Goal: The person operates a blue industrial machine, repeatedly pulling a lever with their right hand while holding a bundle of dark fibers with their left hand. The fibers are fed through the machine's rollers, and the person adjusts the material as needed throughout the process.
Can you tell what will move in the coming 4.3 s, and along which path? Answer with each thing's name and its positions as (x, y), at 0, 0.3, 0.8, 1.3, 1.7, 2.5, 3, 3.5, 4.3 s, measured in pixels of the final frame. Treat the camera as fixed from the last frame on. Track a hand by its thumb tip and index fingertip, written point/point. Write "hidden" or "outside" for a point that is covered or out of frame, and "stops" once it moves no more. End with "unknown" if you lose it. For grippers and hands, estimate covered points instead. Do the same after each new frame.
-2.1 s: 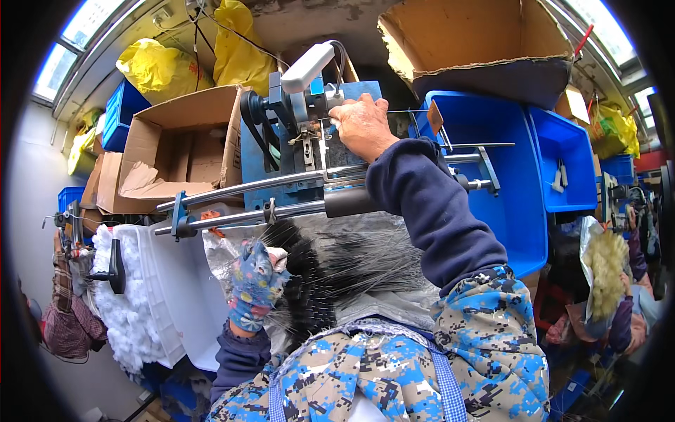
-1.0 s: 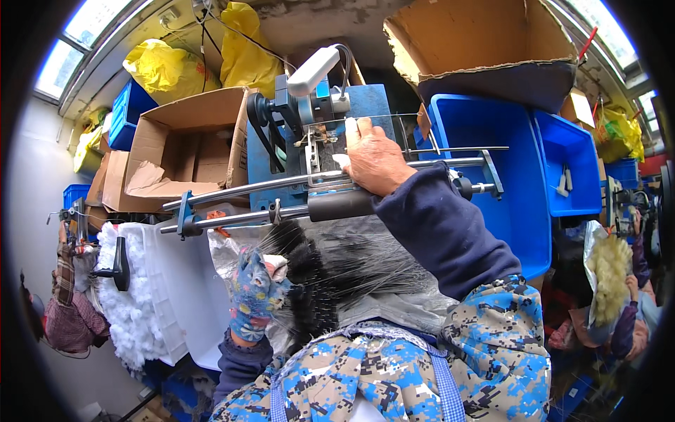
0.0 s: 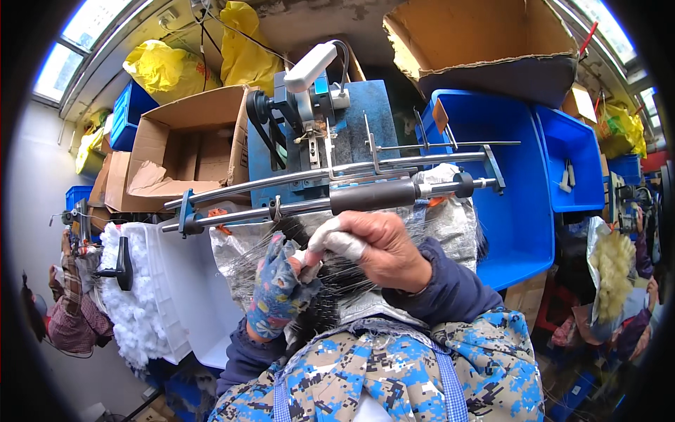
sliding metal carriage with black grip: (372, 195) (372, 195) (372, 195) (372, 195) (372, 195) (345, 203) (364, 198) stops
bundle of thin black wire brushes: (295, 270) (265, 271) (274, 267) (285, 269) (285, 269) (287, 271) (278, 273) (281, 271) (288, 271)
thin wire-stem brush: hidden hidden (393, 111) (395, 112) (397, 110) (367, 114) (381, 112) (387, 118) hidden
left hand: (316, 268)/(315, 255) (279, 270)/(268, 249) (284, 267)/(280, 251) (292, 267)/(292, 253) (292, 266)/(293, 253) (293, 266)/(295, 257) (285, 271)/(284, 256) (290, 269)/(288, 253) (300, 270)/(298, 255)
right hand: (330, 245)/(314, 248) (376, 121)/(369, 107) (345, 126)/(340, 123) (341, 123)/(340, 125) (345, 126)/(345, 121) (332, 153)/(348, 118) (355, 155)/(369, 123) (403, 124)/(395, 120) (394, 180)/(372, 176)

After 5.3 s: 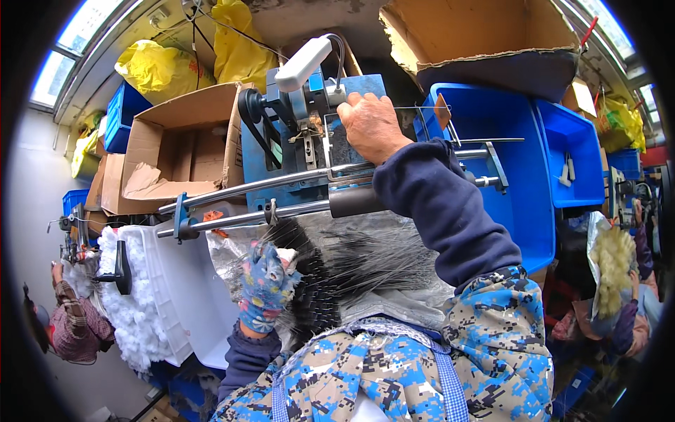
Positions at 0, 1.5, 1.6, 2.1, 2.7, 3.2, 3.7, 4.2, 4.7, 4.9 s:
sliding metal carriage with black grip: (370, 200) (372, 201) (371, 200) (353, 203) (369, 201) stops
bundle of thin black wire brushes: (284, 268) (294, 274) (296, 273) (304, 275) (291, 273) (290, 276) (292, 273) (282, 262) (279, 266) (277, 266)
thin wire-stem brush: (397, 108) (387, 108) (386, 107) (372, 109) (384, 108) (385, 116) hidden hidden hidden hidden
left hand: (294, 277)/(277, 250) (307, 279)/(295, 253) (308, 279)/(296, 253) (313, 283)/(305, 261) (303, 281)/(296, 257) (303, 281)/(299, 259) (317, 283)/(308, 258) (296, 271)/(291, 246) (291, 281)/(291, 260) (292, 283)/(291, 262)
right hand: (352, 121)/(348, 118) (355, 134)/(362, 109) (358, 143)/(367, 113) (342, 153)/(355, 117) (360, 153)/(370, 121) (401, 128)/(398, 127) (314, 279)/(301, 263) (377, 119)/(378, 117) (347, 119)/(346, 116) (344, 120)/(344, 118)

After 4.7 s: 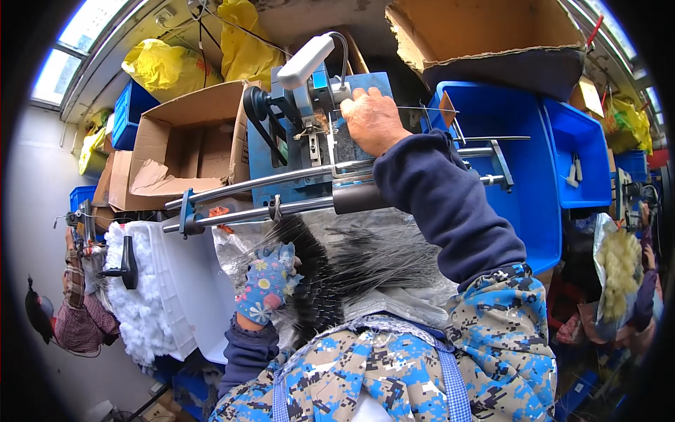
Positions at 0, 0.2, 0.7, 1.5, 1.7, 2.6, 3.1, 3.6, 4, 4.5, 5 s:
sliding metal carriage with black grip: (372, 196) (372, 196) (372, 196) (373, 196) (378, 195) (376, 195) (354, 197) (345, 200) (335, 200) (304, 202) (377, 194)
bundle of thin black wire brushes: (284, 262) (281, 262) (273, 255) (276, 262) (297, 259) (312, 254) (544, 129) (510, 136) (505, 136) (481, 136) hidden
thin wire-stem brush: (402, 108) (401, 106) (400, 107) (391, 105) (401, 110) (393, 104) (389, 103) (378, 106) (369, 106) (344, 110) (387, 104)
left hand: (295, 277)/(296, 256) (296, 279)/(296, 258) (288, 264)/(277, 240) (286, 262)/(286, 250) (302, 257)/(305, 245) (320, 259)/(320, 237) (531, 139)/(522, 136) (500, 157)/(495, 135) (495, 158)/(490, 127) (465, 162)/(465, 131) (242, 197)/(253, 184)
right hand: (353, 116)/(351, 113) (350, 117)/(350, 115) (348, 119)/(346, 116) (362, 141)/(373, 106) (367, 146)/(379, 110) (363, 148)/(377, 111) (355, 147)/(371, 109) (349, 148)/(363, 110) (339, 146)/(355, 110) (309, 154)/(330, 112) (377, 129)/(381, 111)

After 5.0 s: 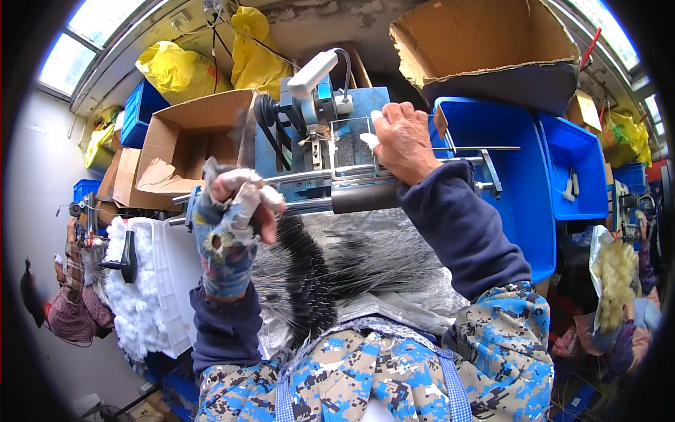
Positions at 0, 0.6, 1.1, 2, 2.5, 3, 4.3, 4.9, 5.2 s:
sliding metal carriage with black grip: (372, 196) (368, 196) (368, 196) (368, 196) (368, 196) (368, 196) (352, 201) (371, 198) (371, 198)
thin wire-stem brush: (386, 117) (401, 122) hidden hidden hidden hidden hidden hidden hidden
thin wire-stem brush: hidden hidden (329, 214) (402, 114) (401, 118) (398, 118) (376, 118) hidden hidden
left hand: (251, 188)/(261, 178) (232, 245)/(238, 241) (315, 268)/(318, 245) (281, 259)/(282, 252) (283, 267)/(282, 251) (291, 270)/(290, 250) (284, 263)/(284, 248) (246, 262)/(254, 259) (331, 282)/(335, 270)
right hand: (376, 139)/(380, 123) (412, 133)/(409, 130) (330, 233)/(320, 226) (357, 126)/(355, 125) (356, 128)/(353, 123) (354, 129)/(350, 124) (349, 159)/(361, 128) (407, 186)/(403, 183) (337, 245)/(324, 248)

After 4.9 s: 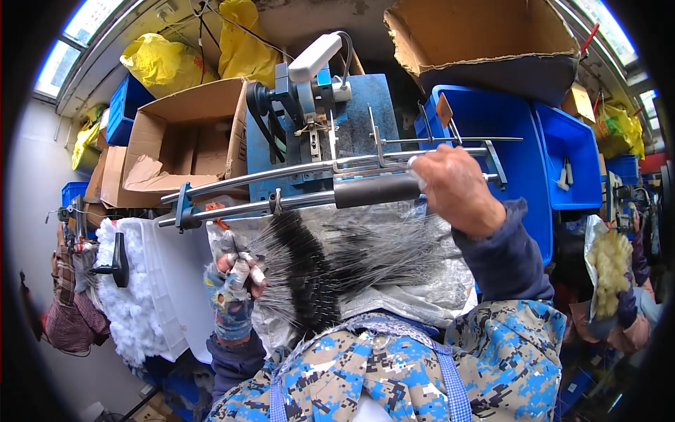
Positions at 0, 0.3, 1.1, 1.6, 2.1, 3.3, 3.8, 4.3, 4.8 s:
thin wire-stem brush: hidden hidden (403, 105) (402, 104) (408, 104) (395, 106) (398, 132) hidden hidden
left hand: (246, 260)/(255, 257) (338, 279)/(342, 267) (283, 264)/(275, 241) (288, 264)/(283, 246) (296, 262)/(298, 247) (301, 262)/(305, 251) (295, 263)/(297, 253) (310, 266)/(308, 252) (287, 257)/(278, 235)
right hand: (415, 178)/(411, 174) (350, 244)/(336, 246) (352, 118)/(350, 116) (354, 118)/(352, 115) (358, 117)/(363, 109) (381, 135)/(391, 115) (427, 147)/(422, 146) (325, 247)/(314, 241) (363, 109)/(360, 105)

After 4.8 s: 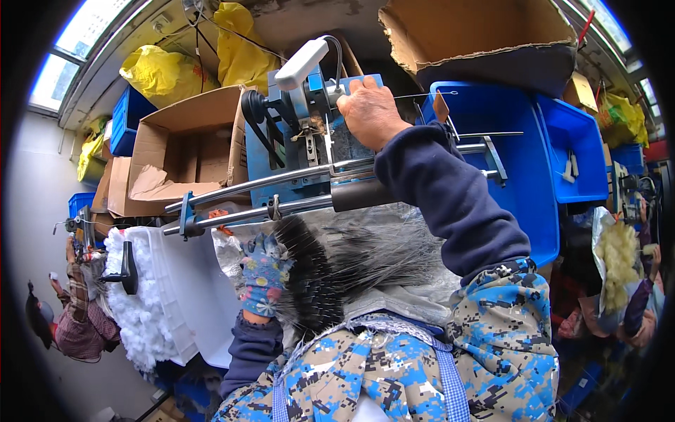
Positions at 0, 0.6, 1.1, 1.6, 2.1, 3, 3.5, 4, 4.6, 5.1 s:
sliding metal carriage with black grip: (372, 193) (372, 193) (372, 193) (372, 193) (372, 193) (372, 193) (363, 196) (347, 199) (348, 198) (374, 191)
thin wire-stem brush: (403, 97) (389, 106) (389, 107) (390, 107) (390, 111) (386, 104) (379, 106) (366, 107) (366, 108) (384, 106)
left hand: (286, 265)/(275, 244) (304, 267)/(305, 258) (309, 265)/(309, 259) (310, 267)/(314, 259) (315, 267)/(315, 260) (320, 270)/(322, 260) (318, 269)/(322, 262) (316, 270)/(323, 264) (309, 275)/(311, 265) (312, 273)/(312, 263)
right hand: (346, 113)/(343, 110) (340, 121)/(338, 119) (342, 121)/(339, 118) (343, 120)/(339, 118) (341, 118)/(338, 116) (339, 120)/(333, 119) (359, 152)/(367, 118) (337, 151)/(349, 115) (338, 152)/(350, 117) (391, 115)/(389, 111)

